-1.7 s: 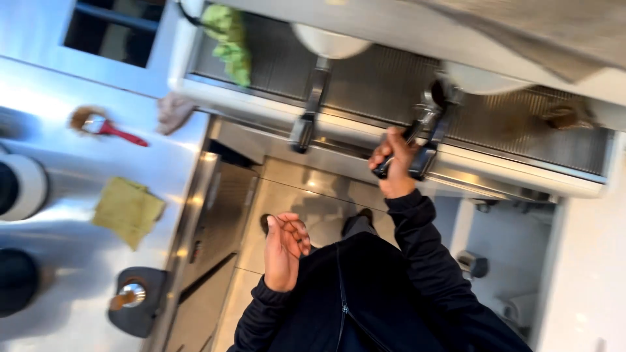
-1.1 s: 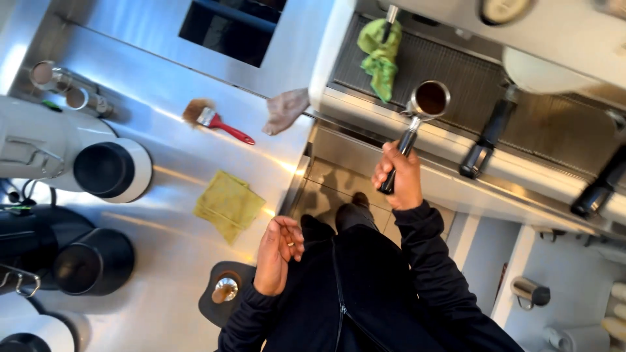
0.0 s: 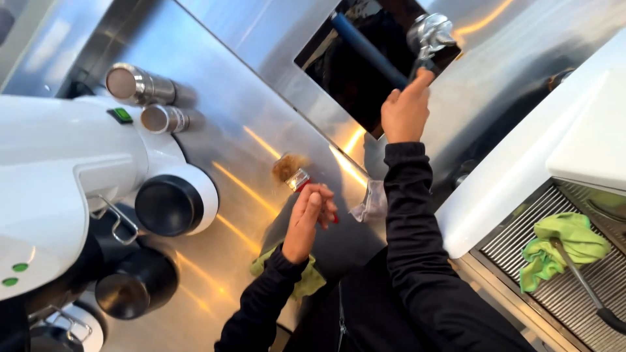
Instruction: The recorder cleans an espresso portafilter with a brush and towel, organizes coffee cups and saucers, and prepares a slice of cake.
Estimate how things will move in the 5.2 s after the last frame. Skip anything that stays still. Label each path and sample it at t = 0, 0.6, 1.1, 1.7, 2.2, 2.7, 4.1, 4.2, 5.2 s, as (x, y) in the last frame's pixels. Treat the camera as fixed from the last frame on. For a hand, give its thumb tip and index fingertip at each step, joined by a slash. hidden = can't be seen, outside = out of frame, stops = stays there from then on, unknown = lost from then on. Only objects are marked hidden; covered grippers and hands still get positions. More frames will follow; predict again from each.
metal portafilter with black handle: (427, 51) (386, 101) (345, 113) (344, 108) (351, 78) (329, 71) (360, 284) (391, 319) outside
red-handled brush: (299, 181) (299, 181) (339, 179) (378, 116) (391, 61) (394, 53) (407, 143) stops
left hand: (313, 196)/(327, 198) (379, 138)/(373, 147) (341, 162)/(332, 163) (328, 148)/(316, 134) (333, 113)/(323, 101) (321, 110)/(310, 112) (351, 330)/(352, 318) outside outside
right hand: (394, 91)/(417, 72) (386, 167)/(395, 148) (346, 203)/(349, 188) (405, 123)/(409, 119) (388, 78)/(394, 78) (406, 71)/(408, 61) (382, 246)/(375, 230) (395, 323)/(373, 296) outside

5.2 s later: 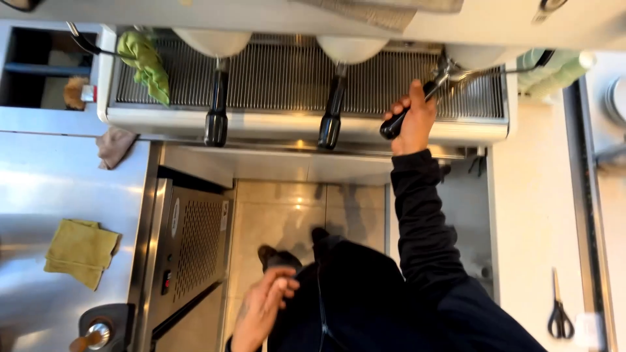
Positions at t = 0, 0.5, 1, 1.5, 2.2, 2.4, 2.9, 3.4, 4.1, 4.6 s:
metal portafilter with black handle: (430, 90) (447, 87) hidden hidden hidden hidden hidden hidden hidden hidden
left hand: (282, 272)/(291, 267) (299, 289)/(299, 281) outside/(297, 351) outside outside outside outside outside outside outside
right hand: (416, 80)/(415, 92) (431, 84)/(437, 95) unknown

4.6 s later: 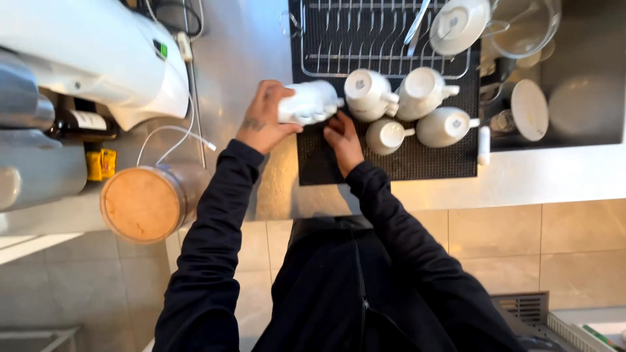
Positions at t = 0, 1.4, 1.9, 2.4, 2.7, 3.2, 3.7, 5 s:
stack of white cups: (308, 103) (290, 201) (294, 197) (269, 207) (321, 192) (613, 243) outside outside
stack of white cups: (369, 95) (397, 83) (383, 84) (333, 122) (412, 176) outside outside outside
left hand: (300, 134)/(292, 96) (294, 241)/(256, 184) (280, 243)/(259, 179) (258, 253)/(236, 188) (304, 248)/(289, 169) (579, 286)/(591, 224) outside outside
right hand: (328, 132)/(337, 115) (391, 91)/(386, 80) (362, 104)/(365, 89) (318, 115)/(317, 104) (442, 168)/(395, 142) outside outside outside

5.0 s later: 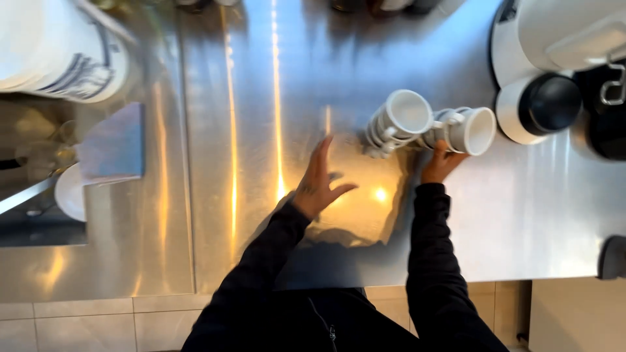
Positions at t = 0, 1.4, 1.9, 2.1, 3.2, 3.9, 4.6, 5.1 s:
stack of white cups: (460, 130) hidden hidden (416, 149) stops
stack of white cups: outside outside outside outside outside outside outside (133, 236)
small white cup: hidden outside (0, 259) (179, 218) hidden hidden hidden (325, 157)
larger white cup: hidden outside (160, 251) (281, 239) hidden hidden hidden (384, 187)
left hand: (354, 186)/(326, 137) outside (39, 280)/(45, 217) (200, 236)/(192, 190) outside outside outside (125, 274)/(118, 282)
right hand: (441, 143)/(476, 137) outside (196, 253)/(206, 249) (293, 241)/(291, 241) (144, 287)/(137, 267) outside outside (182, 235)/(200, 229)

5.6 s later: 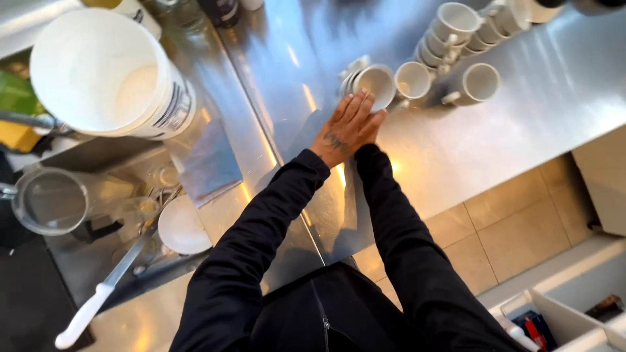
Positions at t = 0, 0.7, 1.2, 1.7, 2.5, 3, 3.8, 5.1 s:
stack of white cups: (370, 86) hidden hidden hidden hidden (395, 13) stops
metal spoons: outside outside outside outside outside (246, 204) (361, 89) (378, 93)
small white saucer: outside outside outside outside outside (277, 234) (413, 119) hidden
left hand: (358, 131)/(375, 113) outside outside outside outside (255, 229)/(267, 227) (365, 114)/(359, 100) unknown
right hand: (346, 111)/(356, 100) (316, 118)/(333, 102) (229, 220)/(237, 205) (206, 228)/(210, 213) (257, 259)/(260, 245) (312, 238)/(304, 228) (421, 125)/(431, 127) (378, 192)/(368, 184)

